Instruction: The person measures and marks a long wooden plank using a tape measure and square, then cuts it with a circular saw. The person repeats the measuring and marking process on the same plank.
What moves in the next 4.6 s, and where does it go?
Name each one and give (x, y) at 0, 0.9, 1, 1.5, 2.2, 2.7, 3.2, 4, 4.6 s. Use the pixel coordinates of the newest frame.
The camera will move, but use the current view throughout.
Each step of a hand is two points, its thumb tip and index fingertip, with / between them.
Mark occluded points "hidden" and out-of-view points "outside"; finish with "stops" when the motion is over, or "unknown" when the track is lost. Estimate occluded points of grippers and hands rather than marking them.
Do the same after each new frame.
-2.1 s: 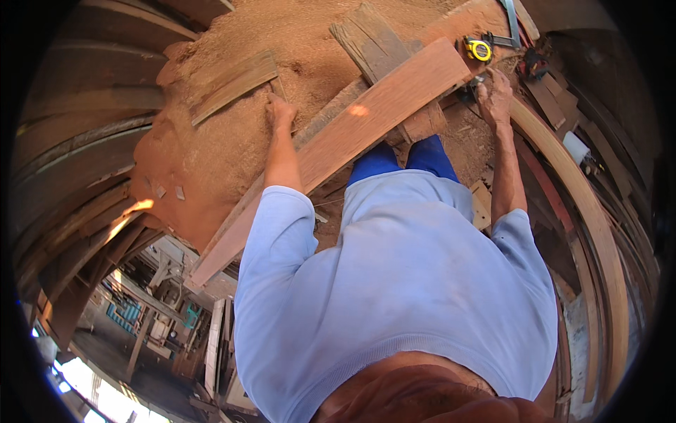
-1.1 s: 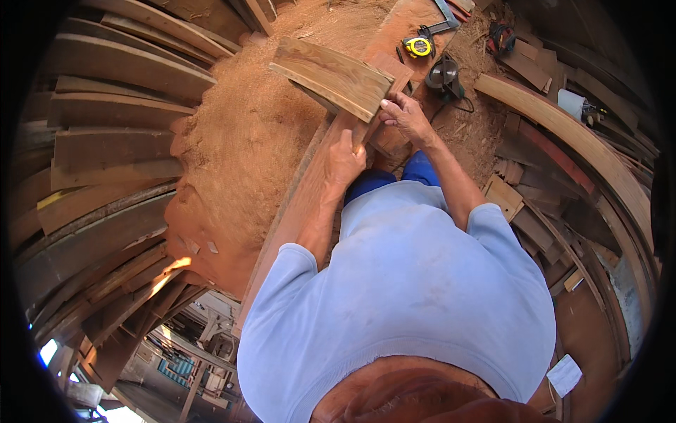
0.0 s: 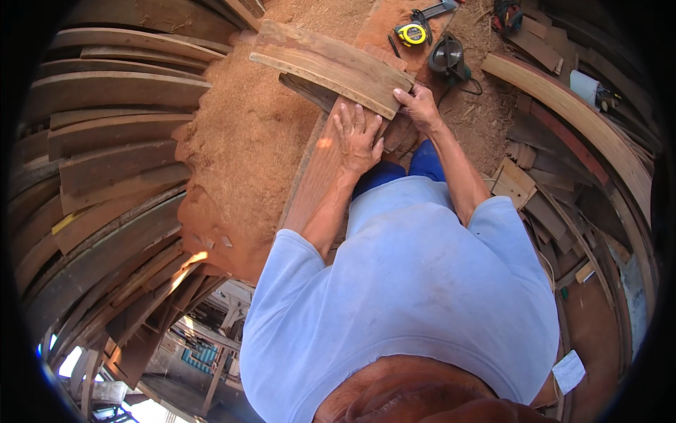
wooden saw guide with cross strip: (333, 68) (332, 66) (332, 65) (332, 64) (321, 65) (319, 64) (322, 67) (340, 61) (351, 60)
teal circular saw: (449, 58) (449, 58) (449, 58) (449, 58) (449, 58) (449, 58) (449, 58) (449, 58) (461, 71)
black marking pen: (394, 45) (394, 45) (395, 54) (404, 9) stops
left hand: (380, 141)/(381, 117) (379, 142)/(381, 118) (378, 142)/(381, 118) (377, 143)/(381, 120) (379, 139)/(382, 115) (374, 137)/(376, 112) (373, 136)/(374, 110) (356, 147)/(354, 124) (359, 148)/(364, 118)
right hand: (395, 90)/(392, 82) (413, 77)/(416, 72) (420, 80)/(424, 75) (438, 31)/(441, 27) (385, 47)/(384, 51) (415, 104)/(425, 100) (404, 115)/(403, 114) (448, 116)/(451, 113) (449, 95)/(445, 90)

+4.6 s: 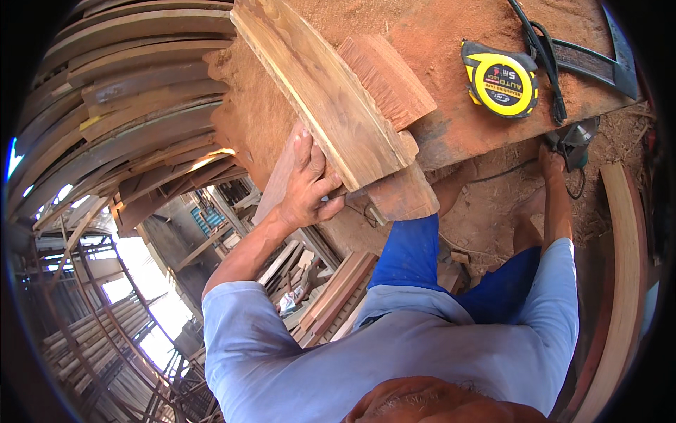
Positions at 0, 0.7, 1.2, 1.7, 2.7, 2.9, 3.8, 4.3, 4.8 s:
wooden saw guide with cross strip: (322, 95) (202, 188) (195, 194) (187, 185) (188, 197) stops
teal circular saw: (571, 142) (550, 288) (512, 351) (351, 360) (377, 309) (385, 304) (341, 279) (331, 270) (330, 253)
left hand: (341, 195)/(352, 171) (356, 182)/(361, 160) (367, 173)/(373, 145) (374, 176)/(381, 143) (367, 181)/(331, 136) (369, 181)/(332, 137) (368, 178)/(332, 137) (370, 179)/(334, 135) (374, 178)/(338, 133)
right hand: (541, 154)/(542, 144) (558, 258)/(562, 253) (521, 322)/(541, 307) (384, 347)/(403, 328) (406, 315)/(426, 295) (405, 318)/(426, 297) (381, 295)/(392, 283) (377, 287)/(382, 282) (377, 276)/(380, 266)

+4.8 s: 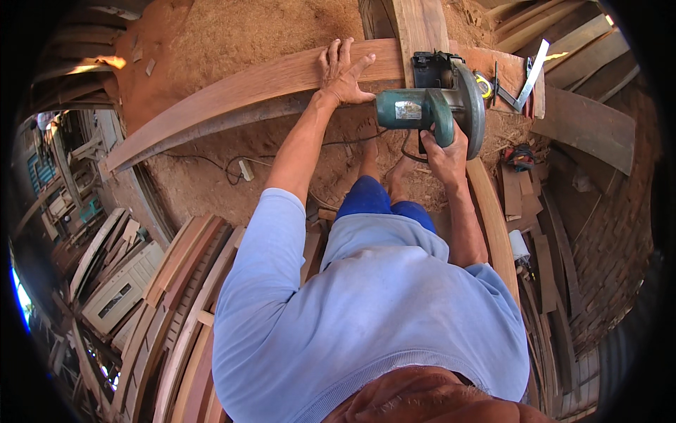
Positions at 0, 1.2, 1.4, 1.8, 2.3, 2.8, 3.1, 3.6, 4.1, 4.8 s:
teal circular saw: (435, 104) (431, 93) (430, 91) (430, 84) (427, 77) (426, 71) (425, 67) (425, 63) (424, 59) (425, 52)
right hand: (426, 134)/(431, 127) (424, 121)/(431, 116) (424, 118)/(431, 115) (425, 111)/(431, 108) (425, 105)/(430, 102) (424, 99)/(430, 96) (424, 96)/(430, 93) (423, 89)/(429, 86) (422, 86)/(427, 82) (420, 77)/(425, 72)

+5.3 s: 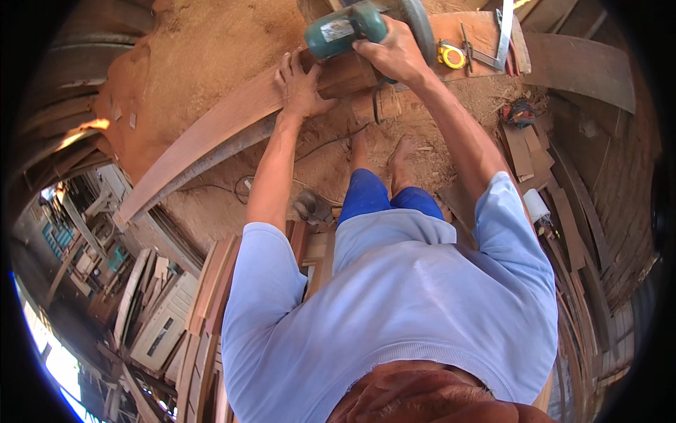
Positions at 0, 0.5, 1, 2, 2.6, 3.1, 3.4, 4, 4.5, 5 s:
wooden saw guide with cross strip: (322, 16) (322, 16) (322, 16) (322, 16) (322, 16) (322, 16) (322, 16) (322, 16) (322, 16) outside
teal circular saw: (368, 26) (364, 13) (465, 108) (483, 115) (461, 110) (442, 106) stops
small reddish wood offcut: hidden hidden (424, 31) (424, 31) (424, 31) (424, 31) (424, 31) (440, 9) (194, 1) (194, 1)
left hand: (332, 101)/(320, 62) (335, 101)/(320, 63) (334, 95)/(325, 55) (313, 103)/(319, 61) (321, 103)/(322, 57) stops
right hand: (358, 43)/(361, 29) (353, 28)/(359, 13) (458, 133)/(464, 110) (471, 116)/(473, 113) (441, 108)/(442, 106) (421, 120)/(422, 120) (444, 69)/(451, 66) (427, 2)/outside (477, 24)/(477, 28) (488, 59)/(486, 77)

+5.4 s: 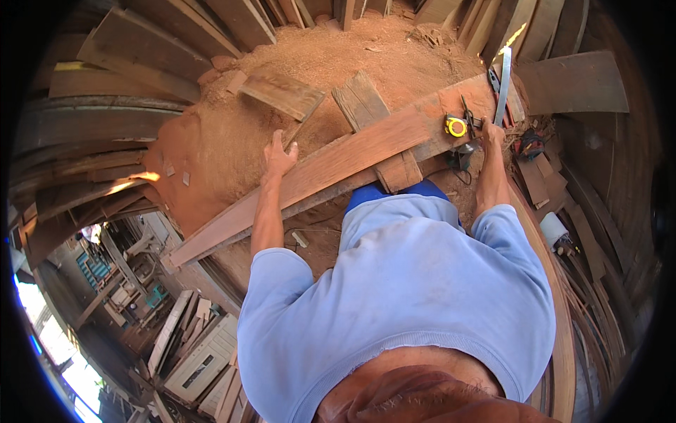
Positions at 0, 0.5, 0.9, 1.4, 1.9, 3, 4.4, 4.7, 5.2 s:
long reddish wooden plank: (298, 182) (298, 182) (325, 171) (331, 167) (332, 170) (293, 184) (241, 223) (232, 235) (223, 249)
wooden saw guide with cross strip: (283, 93) (271, 102) stops
metal try square: (503, 90) (512, 96) (419, 101) (410, 100) (410, 101) (479, 80) (452, 79) stops
left hand: (287, 149)/(278, 137) (292, 149)/(287, 139) (351, 133)/(347, 117) (358, 138)/(352, 121) (358, 137)/(351, 120) (357, 135)/(348, 120) (309, 221)/(311, 222) (319, 209)/(319, 207) (277, 228)/(282, 224)
right hand: (480, 112)/(484, 125) (512, 125)/(512, 128) (436, 142)/(438, 139) (421, 143)/(422, 139) (420, 142)/(419, 140) (498, 119)/(502, 120) (368, 138)/(373, 126) (352, 146)/(363, 131) (284, 180)/(286, 163)

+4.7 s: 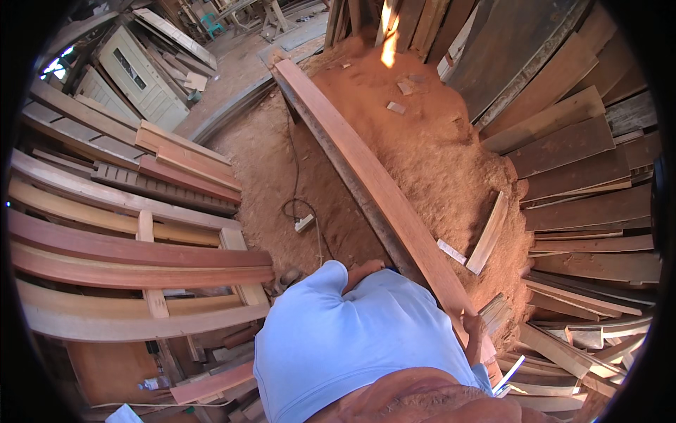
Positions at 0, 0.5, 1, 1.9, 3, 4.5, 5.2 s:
long reddish wooden plank: (382, 185) (377, 180) (366, 156) (362, 162) (366, 199) (460, 178) (395, 422)
left hand: (385, 272)/(383, 269) (364, 224)/(365, 228) (351, 160)/(351, 169) (344, 141)/(347, 152) (324, 144)/(341, 147) (430, 172)/(454, 215) (362, 376)/(407, 400)
right hand: (462, 314)/(470, 319) (442, 257)/(451, 256) (413, 229)/(426, 228) (412, 231)/(422, 240) (385, 256)/(410, 256) (381, 281)/(390, 297) (313, 371)/(313, 409)

